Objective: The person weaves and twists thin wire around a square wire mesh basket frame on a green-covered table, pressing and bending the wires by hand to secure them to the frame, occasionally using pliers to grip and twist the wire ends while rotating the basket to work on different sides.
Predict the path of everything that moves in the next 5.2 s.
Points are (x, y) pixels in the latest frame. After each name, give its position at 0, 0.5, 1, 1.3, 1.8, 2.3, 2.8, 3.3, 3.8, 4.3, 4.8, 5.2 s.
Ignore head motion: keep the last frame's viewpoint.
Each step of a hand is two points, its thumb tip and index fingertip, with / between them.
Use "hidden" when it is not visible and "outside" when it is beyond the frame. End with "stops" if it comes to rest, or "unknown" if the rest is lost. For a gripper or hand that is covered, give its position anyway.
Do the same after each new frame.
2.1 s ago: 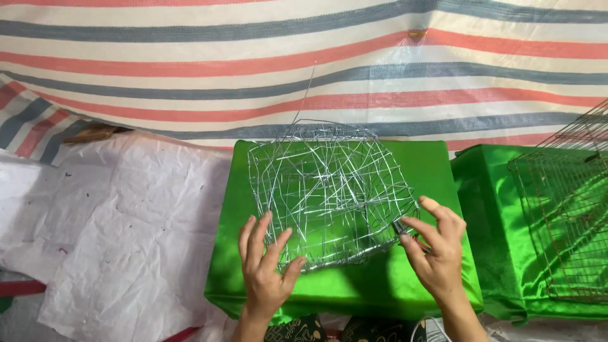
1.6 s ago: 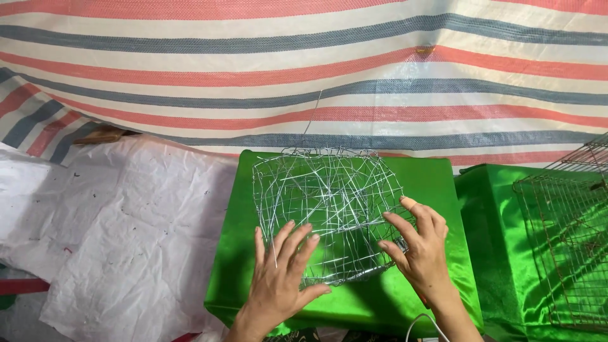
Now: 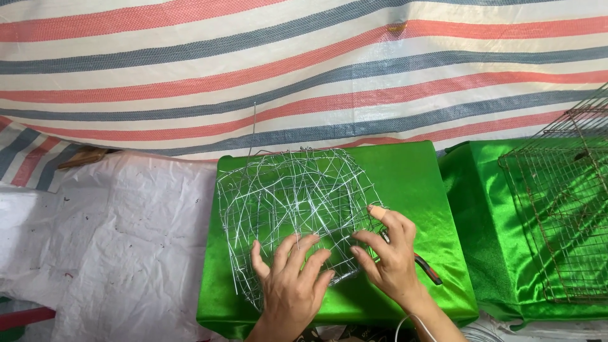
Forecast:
left hand: (331, 272)/(328, 254) (330, 277)/(325, 245) (321, 271)/(327, 244) (326, 274)/(328, 250) (329, 276)/(321, 243) (328, 273)/(323, 237) (317, 254)/(325, 231) (313, 250)/(319, 236) (314, 250)/(322, 244) (318, 259)/(326, 252) (323, 265)/(319, 249) (326, 263)/(326, 252)
right hand: (350, 248)/(354, 236) (341, 257)/(335, 241) (340, 257)/(335, 241) (347, 257)/(339, 242) (352, 254)/(346, 239) (334, 258)/(335, 237) (335, 254)/(336, 234) (328, 262)/(330, 242) (328, 260)/(330, 242) (332, 265)/(333, 248) (333, 265)/(339, 239) (334, 263)/(342, 246)

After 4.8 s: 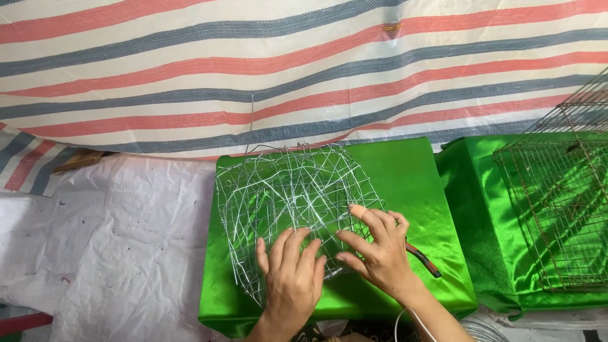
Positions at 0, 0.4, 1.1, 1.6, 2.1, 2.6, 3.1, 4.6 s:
left hand: (323, 257)/(319, 242) (326, 255)/(326, 245) (324, 246)/(325, 244) (326, 238)/(326, 240) (327, 240)/(326, 239) (324, 234)/(326, 239) (329, 240)/(328, 239) (324, 234)/(323, 235)
right hand: (333, 257)/(338, 232) (334, 256)/(341, 239) (344, 243)/(345, 235) (346, 237)/(348, 232) (345, 233)/(355, 238) (340, 228)/(342, 221) (359, 229)/(360, 214) (338, 222)/(354, 223)

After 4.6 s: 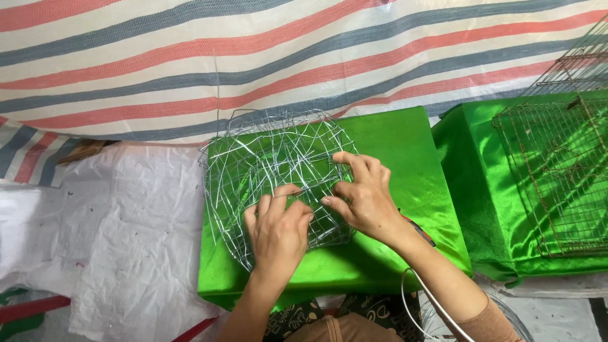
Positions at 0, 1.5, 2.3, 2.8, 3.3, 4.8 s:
square wire mesh basket: (283, 185) (277, 191) (278, 192) (279, 194) (280, 198) (272, 199)
left hand: (308, 213)/(307, 214) (316, 250)/(303, 217) (302, 214)/(297, 201) (298, 218)/(297, 211) (297, 227)/(296, 224) (285, 237)/(284, 230)
right hand: (321, 200)/(338, 201) (337, 203)/(337, 187) (360, 189)/(355, 179) (353, 193)/(351, 185) (377, 187)/(369, 171) (319, 224)/(316, 214)

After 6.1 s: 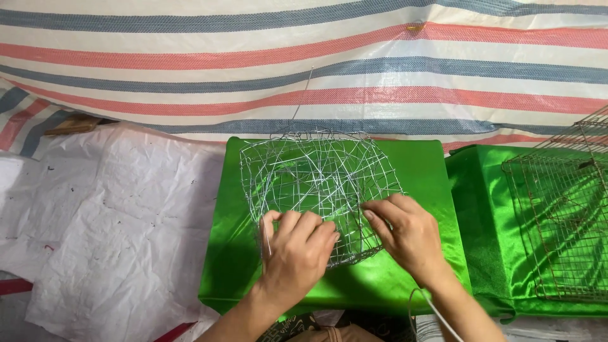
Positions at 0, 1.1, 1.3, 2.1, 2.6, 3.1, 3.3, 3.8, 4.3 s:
left hand: (336, 232)/(334, 224) (334, 226)/(333, 225) (333, 226)/(337, 217) (330, 223)/(337, 221) (329, 223)/(339, 215) (329, 224)/(343, 212) (326, 222)/(337, 217) (327, 221)/(339, 214) (327, 221)/(333, 220)
right hand: (367, 211)/(367, 205) (340, 226)/(362, 227) (342, 226)/(364, 230) (362, 221)/(376, 228) (363, 217)/(374, 225) (363, 222)/(375, 228) (363, 220)/(374, 226) (363, 219)/(375, 226) (365, 219)/(362, 210)

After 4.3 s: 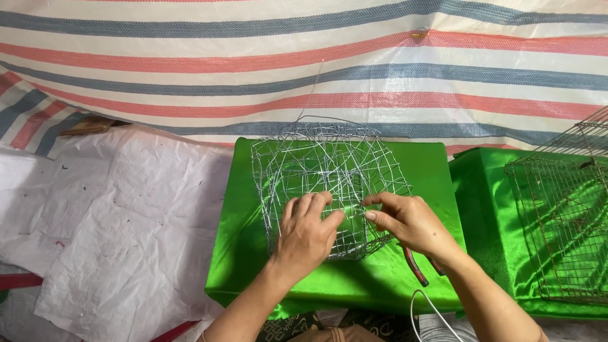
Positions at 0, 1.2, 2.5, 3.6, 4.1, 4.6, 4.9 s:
left hand: (331, 218)/(337, 217) (331, 220)/(333, 211) (327, 217)/(331, 217) (329, 210)/(335, 212) (327, 209)/(332, 203) (331, 209)/(338, 195) (343, 215)/(340, 219)
right hand: (368, 216)/(364, 208) (355, 217)/(356, 221) (353, 215)/(357, 221) (350, 202)/(351, 210) (361, 207)/(360, 200) (364, 213)/(366, 210) (365, 218)/(368, 209)

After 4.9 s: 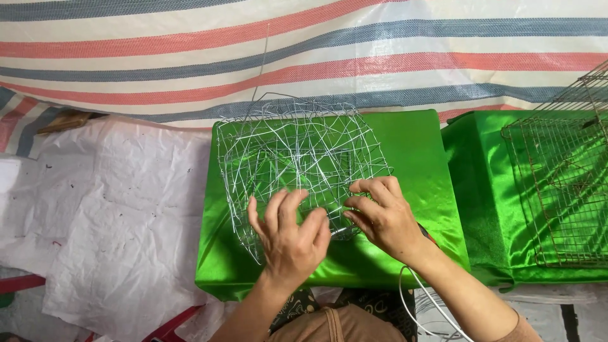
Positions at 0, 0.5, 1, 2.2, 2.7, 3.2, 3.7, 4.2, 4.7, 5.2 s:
red and black handled pliers: (409, 228) (409, 228) (409, 230) (396, 238) stops
left hand: (321, 211)/(318, 215) (336, 206)/(321, 197) (335, 202)/(323, 201) (305, 214)/(306, 216) (303, 210)/(309, 211) (310, 215)/(303, 223) (306, 210)/(303, 211) (287, 209)/(298, 198) (295, 218)/(297, 210) (309, 224)/(298, 202)
right hand: (345, 211)/(347, 203) (349, 212)/(347, 208) (409, 226)/(410, 219) (329, 208)/(335, 211) (332, 209)/(336, 215) (331, 210)/(337, 217) (332, 204)/(334, 210) (351, 208)/(354, 201) (313, 215)/(323, 211) (307, 216)/(322, 212)

